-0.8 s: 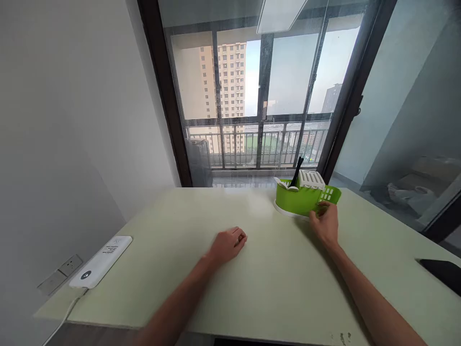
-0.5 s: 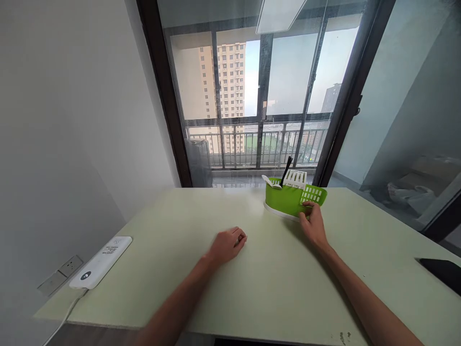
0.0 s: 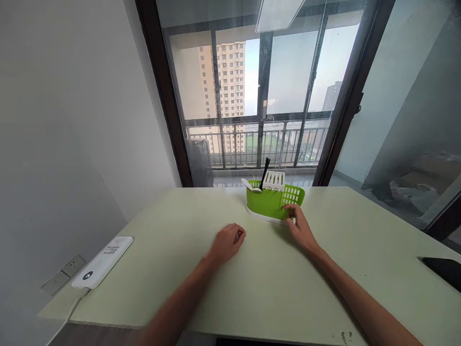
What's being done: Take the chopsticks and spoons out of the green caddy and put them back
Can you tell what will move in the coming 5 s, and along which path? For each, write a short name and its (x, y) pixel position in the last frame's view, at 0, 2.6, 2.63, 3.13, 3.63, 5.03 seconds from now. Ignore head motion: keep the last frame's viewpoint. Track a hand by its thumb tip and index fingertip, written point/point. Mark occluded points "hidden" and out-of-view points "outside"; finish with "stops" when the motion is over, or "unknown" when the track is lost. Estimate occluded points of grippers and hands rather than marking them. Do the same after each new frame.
green utensil caddy: (273, 200) (258, 213) stops
bunch of black chopsticks: (264, 175) (239, 188) (240, 188) (228, 184) hidden (158, 249)
bunch of white spoons: (250, 185) (230, 203) stops
left hand: (244, 234)/(244, 237) (255, 174)/(252, 184) (255, 174)/(252, 184) (230, 156)/(231, 164) unknown
right hand: (287, 219)/(285, 209) (285, 212)/(280, 215) (285, 212)/(280, 215) (284, 211)/(279, 214) (284, 212)/(278, 214) (285, 216)/(286, 226)

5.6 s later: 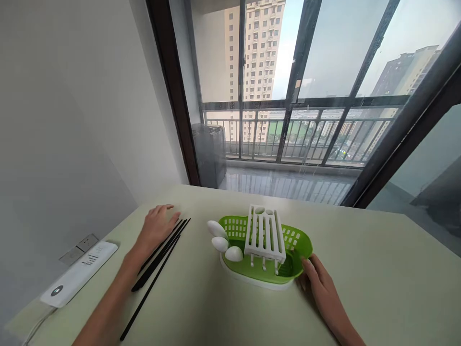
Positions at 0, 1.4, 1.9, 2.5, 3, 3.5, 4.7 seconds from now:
bunch of white spoons: (223, 243) (223, 243) (223, 243) (225, 253) (233, 248) (231, 250) (182, 237)
left hand: (178, 214)/(174, 210) (160, 269)/(150, 255) (192, 288)/(183, 260) (247, 274)/(239, 235) (246, 263)/(238, 247) (239, 259)/(232, 246) (192, 201)/(185, 217)

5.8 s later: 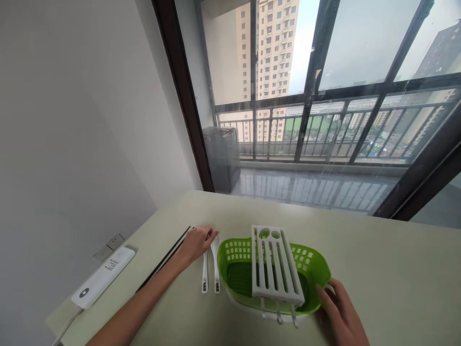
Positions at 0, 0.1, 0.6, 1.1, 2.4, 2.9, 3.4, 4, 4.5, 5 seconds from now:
green utensil caddy: (273, 279) (273, 279) (273, 279) (273, 279) (217, 205) (209, 202) stops
bunch of white spoons: (208, 262) (209, 263) (209, 272) (203, 262) stops
left hand: (218, 231)/(212, 239) (218, 232)/(213, 238) (221, 236)/(217, 239) (225, 224)/(225, 222) (208, 197)/(213, 185) (302, 295)/(302, 290) (293, 293)/(275, 296) (284, 299)/(272, 297) (284, 301)/(273, 297) (285, 302)/(274, 300)
right hand: (320, 287)/(315, 279) (319, 286)/(316, 278) (319, 287)/(315, 279) (320, 288)/(316, 278) (312, 290)/(312, 276) (311, 296)/(305, 287) (314, 303)/(317, 323) (315, 300)/(325, 322) stops

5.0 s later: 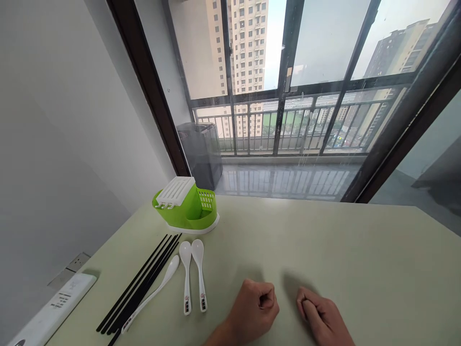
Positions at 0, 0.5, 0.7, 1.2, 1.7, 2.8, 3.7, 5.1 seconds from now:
bunch of black chopsticks: (141, 284) (141, 284) (141, 284) (141, 284) (146, 278) (139, 274) hidden (275, 273)
left hand: (273, 307)/(262, 308) (273, 308)/(262, 310) (274, 309)/(264, 312) (147, 290)/(125, 320) (149, 285)/(136, 271) (135, 285)/(134, 280) unknown
right hand: (300, 298)/(309, 319) (300, 299)/(307, 321) (301, 299)/(306, 322) (299, 301)/(302, 321) (299, 301)/(301, 319) (298, 301)/(298, 318) (299, 302)/(299, 319) (295, 295)/(293, 311)

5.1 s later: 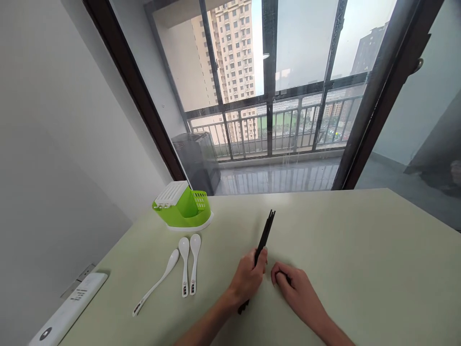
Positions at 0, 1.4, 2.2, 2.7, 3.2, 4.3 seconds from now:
bunch of black chopsticks: (258, 256) (245, 294) stops
bunch of white spoons: (181, 266) (181, 266) (181, 266) (189, 260) (188, 257) (276, 266)
left hand: (266, 249)/(264, 265) (227, 315)/(222, 287) (170, 282)/(160, 267) (189, 268)/(176, 253) (189, 267)/(173, 250) (268, 288)/(273, 282)
right hand: (277, 274)/(276, 287) (279, 276)/(276, 287) (256, 303)/(243, 275) (259, 295)/(251, 264) (264, 290)/(258, 260) (289, 268)/(286, 242)

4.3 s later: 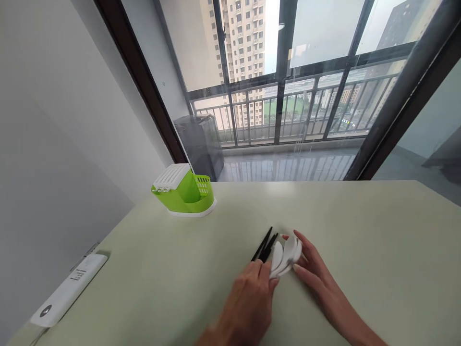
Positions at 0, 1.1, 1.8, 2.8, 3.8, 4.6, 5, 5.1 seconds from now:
green utensil caddy: (183, 192) (183, 192) (210, 193) (281, 201) stops
bunch of black chopsticks: (262, 253) (262, 253) (262, 253) (262, 253) (252, 288) (250, 290) (246, 290) (246, 291)
bunch of white spoons: (283, 259) (325, 302) (310, 312) (313, 323) stops
left hand: (273, 280)/(278, 274) (257, 235)/(254, 219) (202, 185)/(202, 174) (224, 216)/(226, 213) (204, 246)/(211, 249) stops
right hand: (299, 262)/(295, 234) (312, 251)/(304, 246) (302, 259)/(290, 257) (302, 255)/(296, 257) (267, 285)/(255, 287) (253, 284)/(258, 291) (249, 281)/(256, 287) (250, 280)/(257, 287)

